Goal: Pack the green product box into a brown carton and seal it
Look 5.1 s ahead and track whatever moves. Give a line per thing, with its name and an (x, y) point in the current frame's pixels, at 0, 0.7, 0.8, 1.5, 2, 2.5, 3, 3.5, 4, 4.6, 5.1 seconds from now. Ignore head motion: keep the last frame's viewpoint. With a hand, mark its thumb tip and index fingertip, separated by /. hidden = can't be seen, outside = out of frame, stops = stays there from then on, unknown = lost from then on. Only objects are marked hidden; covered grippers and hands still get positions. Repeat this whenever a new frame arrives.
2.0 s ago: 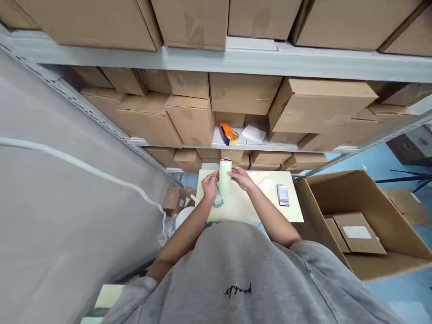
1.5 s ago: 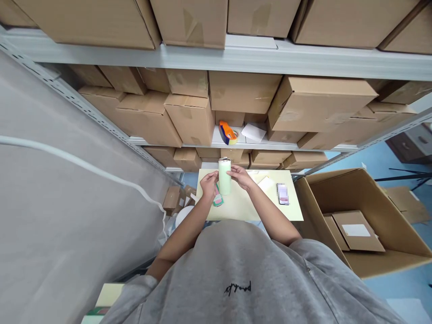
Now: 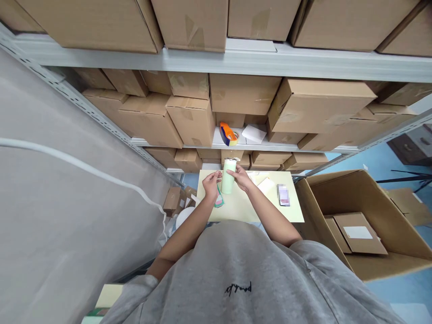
left hand: (219, 171)/(220, 173) (217, 170)/(218, 172) (218, 170)/(218, 171) (217, 169)/(218, 174) (231, 174)/(227, 169) (227, 173)/(228, 168) (218, 171)/(220, 179) (222, 172)/(222, 172) stops
right hand: (228, 171)/(229, 166) (228, 169)/(230, 165) (228, 170)/(230, 165) (227, 170)/(230, 165) (228, 166)/(232, 163) (234, 164)/(234, 161) (232, 165)/(231, 161) stops

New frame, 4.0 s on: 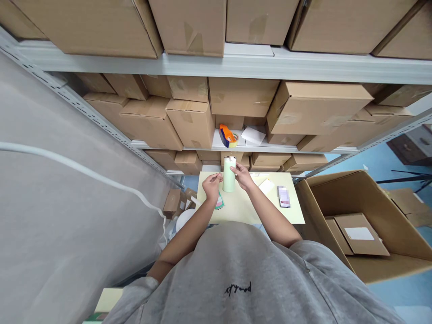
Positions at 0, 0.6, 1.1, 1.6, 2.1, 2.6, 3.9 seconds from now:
pale green bottle: (229, 175) (229, 175) (230, 175) (229, 175) (228, 174) (225, 170) (200, 171)
left hand: (221, 174)/(220, 174) (220, 173)/(220, 173) (219, 173)/(219, 173) (220, 174)/(218, 174) (215, 172)/(217, 174) (230, 178)/(223, 168) (200, 168)/(188, 160)
right hand: (231, 167)/(231, 163) (231, 168)/(231, 163) (230, 168)/(231, 163) (230, 168)/(231, 163) (229, 167)/(230, 163) (227, 165)/(230, 161) (206, 192)/(211, 178)

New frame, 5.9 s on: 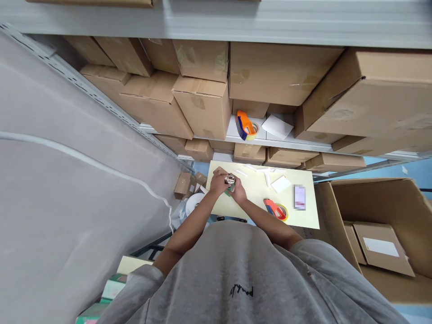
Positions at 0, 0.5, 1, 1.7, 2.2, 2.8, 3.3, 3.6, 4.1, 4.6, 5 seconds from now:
left hand: (229, 186)/(230, 177) (226, 184)/(230, 179) (224, 182)/(227, 181) (229, 188)/(224, 174) (226, 184)/(217, 170) (231, 188)/(231, 177) stops
right hand: (228, 191)/(232, 176) (230, 189)/(234, 178) (229, 190)/(233, 178) (229, 188)/(237, 173) (228, 189)/(228, 178) (229, 188)/(231, 174) (227, 188)/(230, 174) (228, 190)/(229, 175) (235, 184)/(239, 179) (236, 184)/(236, 178) (221, 195)/(217, 193)

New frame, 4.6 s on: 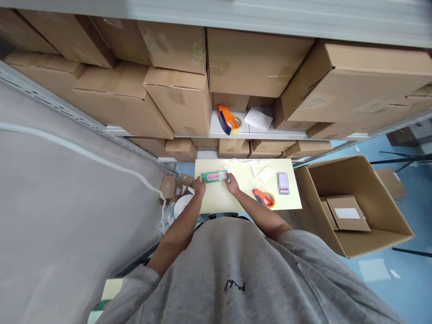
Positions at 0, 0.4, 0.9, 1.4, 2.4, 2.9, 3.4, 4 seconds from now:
left hand: (205, 178)/(205, 178) (195, 195)/(196, 194) (165, 316)/(164, 302) outside outside outside unknown
right hand: (224, 180)/(224, 174) (211, 194)/(207, 192) (169, 317)/(168, 304) outside outside outside outside outside

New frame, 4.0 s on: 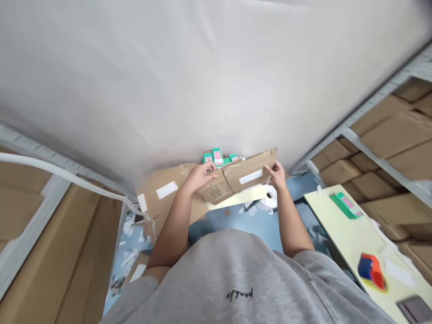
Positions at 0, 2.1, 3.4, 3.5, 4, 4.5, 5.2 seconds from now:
brown carton with white label: (238, 176) (387, 219) (382, 216) (381, 216) (361, 215) (364, 220) (365, 219)
left hand: (218, 177)/(215, 172) (369, 205)/(371, 200) unknown
right hand: (266, 166)/(268, 163) (427, 246)/(422, 242) (403, 231)/(421, 237) (401, 232)/(410, 233) (384, 230)/(385, 230) (382, 235)/(385, 233) (384, 236)/(384, 234)

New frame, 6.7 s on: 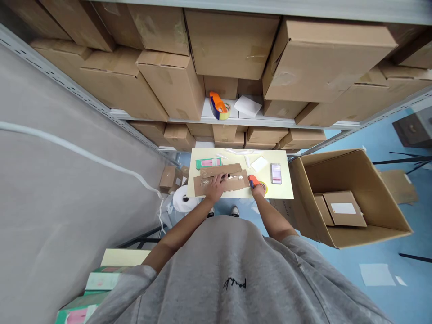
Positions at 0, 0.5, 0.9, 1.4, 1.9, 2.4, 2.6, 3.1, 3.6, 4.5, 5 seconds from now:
orange and blue tape dispenser: (257, 184) (254, 175) (228, 175) (229, 174) (229, 174) (223, 174) (223, 174) (224, 173) (240, 168) (258, 171) (255, 173)
left hand: (223, 184)/(229, 174) (221, 180)/(225, 176) (217, 174)/(219, 177) (212, 175)/(212, 177) unknown
right hand: (250, 184)/(253, 185) (252, 179)/(255, 179) (231, 185)/(234, 176) (231, 182)/(230, 168) (232, 183)/(228, 173) (225, 181)/(224, 173) (224, 181)/(224, 174) (225, 180)/(226, 172) (244, 176)/(240, 167) (263, 178)/(257, 170) (259, 178)/(250, 167)

